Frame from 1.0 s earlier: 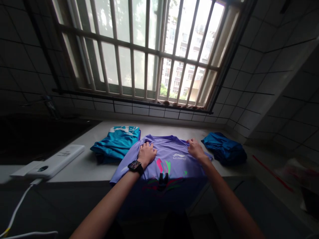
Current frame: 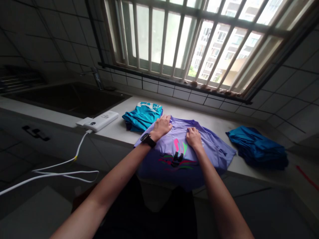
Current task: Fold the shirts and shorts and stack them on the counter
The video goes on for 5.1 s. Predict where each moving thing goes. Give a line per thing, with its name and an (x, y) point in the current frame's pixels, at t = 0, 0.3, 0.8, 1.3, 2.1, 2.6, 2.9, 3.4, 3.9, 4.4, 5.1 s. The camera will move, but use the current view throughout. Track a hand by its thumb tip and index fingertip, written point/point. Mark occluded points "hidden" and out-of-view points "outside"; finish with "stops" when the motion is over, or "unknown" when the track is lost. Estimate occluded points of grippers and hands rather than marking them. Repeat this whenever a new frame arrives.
lavender printed T-shirt: (181, 151) (180, 150) (179, 150) (178, 147) stops
left hand: (169, 125)/(168, 121) (148, 135)/(145, 135) (145, 121)/(142, 119) (141, 108)/(142, 108) (173, 126)/(173, 124) stops
right hand: (188, 132)/(187, 129) (188, 132)/(187, 130) (188, 132)/(187, 130) (188, 132)/(187, 129) (189, 132)/(190, 128) (213, 131)/(211, 131) (203, 132)/(202, 129) (198, 130)/(201, 127) (199, 133)/(201, 129) (187, 130)/(188, 127) (212, 129)/(214, 127)

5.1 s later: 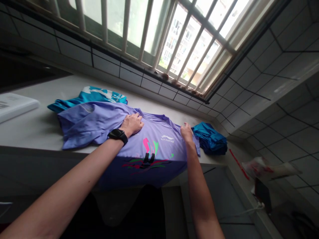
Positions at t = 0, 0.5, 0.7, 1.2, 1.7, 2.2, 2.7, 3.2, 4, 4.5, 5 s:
left hand: (142, 122)/(141, 121) (141, 122)/(141, 121) (141, 122)/(141, 120) (141, 122)/(141, 120) (141, 122)/(141, 120) (142, 122)/(141, 120) (142, 122)/(141, 120) (142, 122)/(141, 121) (139, 122)/(144, 118) (75, 123)/(71, 127) (47, 111)/(46, 111)

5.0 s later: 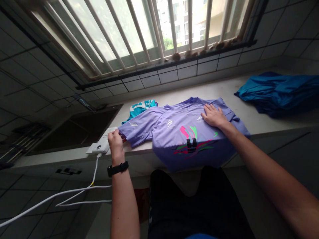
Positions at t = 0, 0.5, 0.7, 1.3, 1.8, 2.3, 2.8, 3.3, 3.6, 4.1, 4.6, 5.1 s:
lavender printed T-shirt: (187, 132) (191, 132) (192, 133) (189, 133) (188, 133) (189, 134) (186, 133) (189, 132) (192, 134) (194, 130) (189, 126) (190, 125)
left hand: (120, 130)/(120, 130) (141, 111)/(143, 113) (154, 118)/(153, 118) (148, 117)/(151, 117) (153, 116)/(146, 111) (155, 114)/(153, 112) (153, 101)/(152, 99) (156, 110)/(154, 109) (158, 124)/(155, 124) (165, 125)/(170, 122) (165, 109)/(167, 107) (161, 135)/(159, 133)
right hand: (201, 113)/(202, 106) (202, 113)/(203, 106) (201, 113)/(202, 106) (201, 113)/(202, 106) (202, 112)/(202, 107) (204, 111)/(206, 108) (205, 101)/(204, 98) (212, 101)/(210, 101) (224, 111)/(218, 115) (216, 118)/(209, 114) (207, 103)/(205, 105) (224, 127)/(219, 124)

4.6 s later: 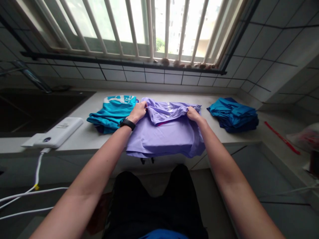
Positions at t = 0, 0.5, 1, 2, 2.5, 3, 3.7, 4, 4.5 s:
lavender printed T-shirt: (167, 130) (167, 130) (171, 127) (170, 123) (170, 124) (170, 124) (171, 125) (171, 126) (174, 127)
left hand: (145, 109)/(148, 108) (136, 136)/(135, 133) (138, 130)/(147, 126) (143, 137)/(151, 135) (144, 130)/(149, 127) (150, 129)/(150, 123) (168, 139)/(165, 136) (152, 125)/(153, 121) (166, 146)/(162, 139)
right hand: (186, 112)/(183, 114) (195, 135)/(191, 132) (193, 131)/(186, 125) (201, 135)/(193, 130) (207, 129)/(200, 127) unknown

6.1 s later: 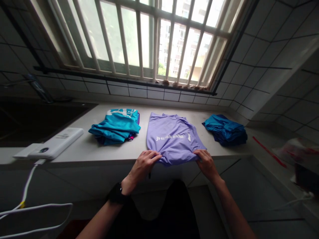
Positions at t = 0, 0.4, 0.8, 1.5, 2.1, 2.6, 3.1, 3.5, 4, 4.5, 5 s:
lavender printed T-shirt: (174, 139) (175, 144) (170, 139) (170, 138) (170, 138) (170, 138) (166, 139) (165, 140) (165, 133) (163, 133) (164, 137)
left hand: (153, 159)/(162, 156) (145, 138)/(152, 137) (154, 128)/(154, 123) (158, 127)/(163, 126) (160, 128)/(160, 124) (160, 130)/(161, 125) (162, 144)/(157, 148) (148, 163)/(157, 148) (147, 129)/(150, 127) (154, 133)/(155, 130) (162, 142)/(155, 136)
right hand: (196, 157)/(191, 155) (200, 144)/(197, 142) (187, 134)/(187, 127) (182, 130)/(178, 126) (180, 129)/(179, 125) (178, 129)/(177, 125) (173, 133)/(165, 128) (178, 162)/(168, 155) (186, 131)/(182, 122) (172, 136)/(170, 130) (175, 134)/(181, 128)

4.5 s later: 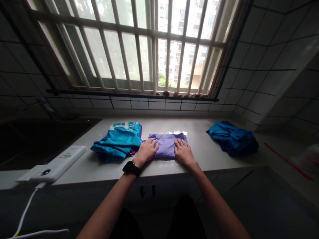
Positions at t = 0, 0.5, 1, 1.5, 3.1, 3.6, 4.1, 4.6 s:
lavender printed T-shirt: (166, 145) (167, 149) (160, 159) (117, 112) (118, 135) stops
bright blue garment: (232, 136) (232, 136) (232, 136) (232, 136) (232, 136) (226, 133) (224, 130) (188, 129)
left hand: (157, 146)/(158, 142) (165, 156)/(158, 149) (154, 180)/(159, 165) (109, 140)/(107, 131) (130, 148)/(122, 138) stops
right hand: (175, 148)/(173, 141) (178, 145)/(184, 138) (174, 151)/(171, 145) (137, 101)/(130, 94) unknown

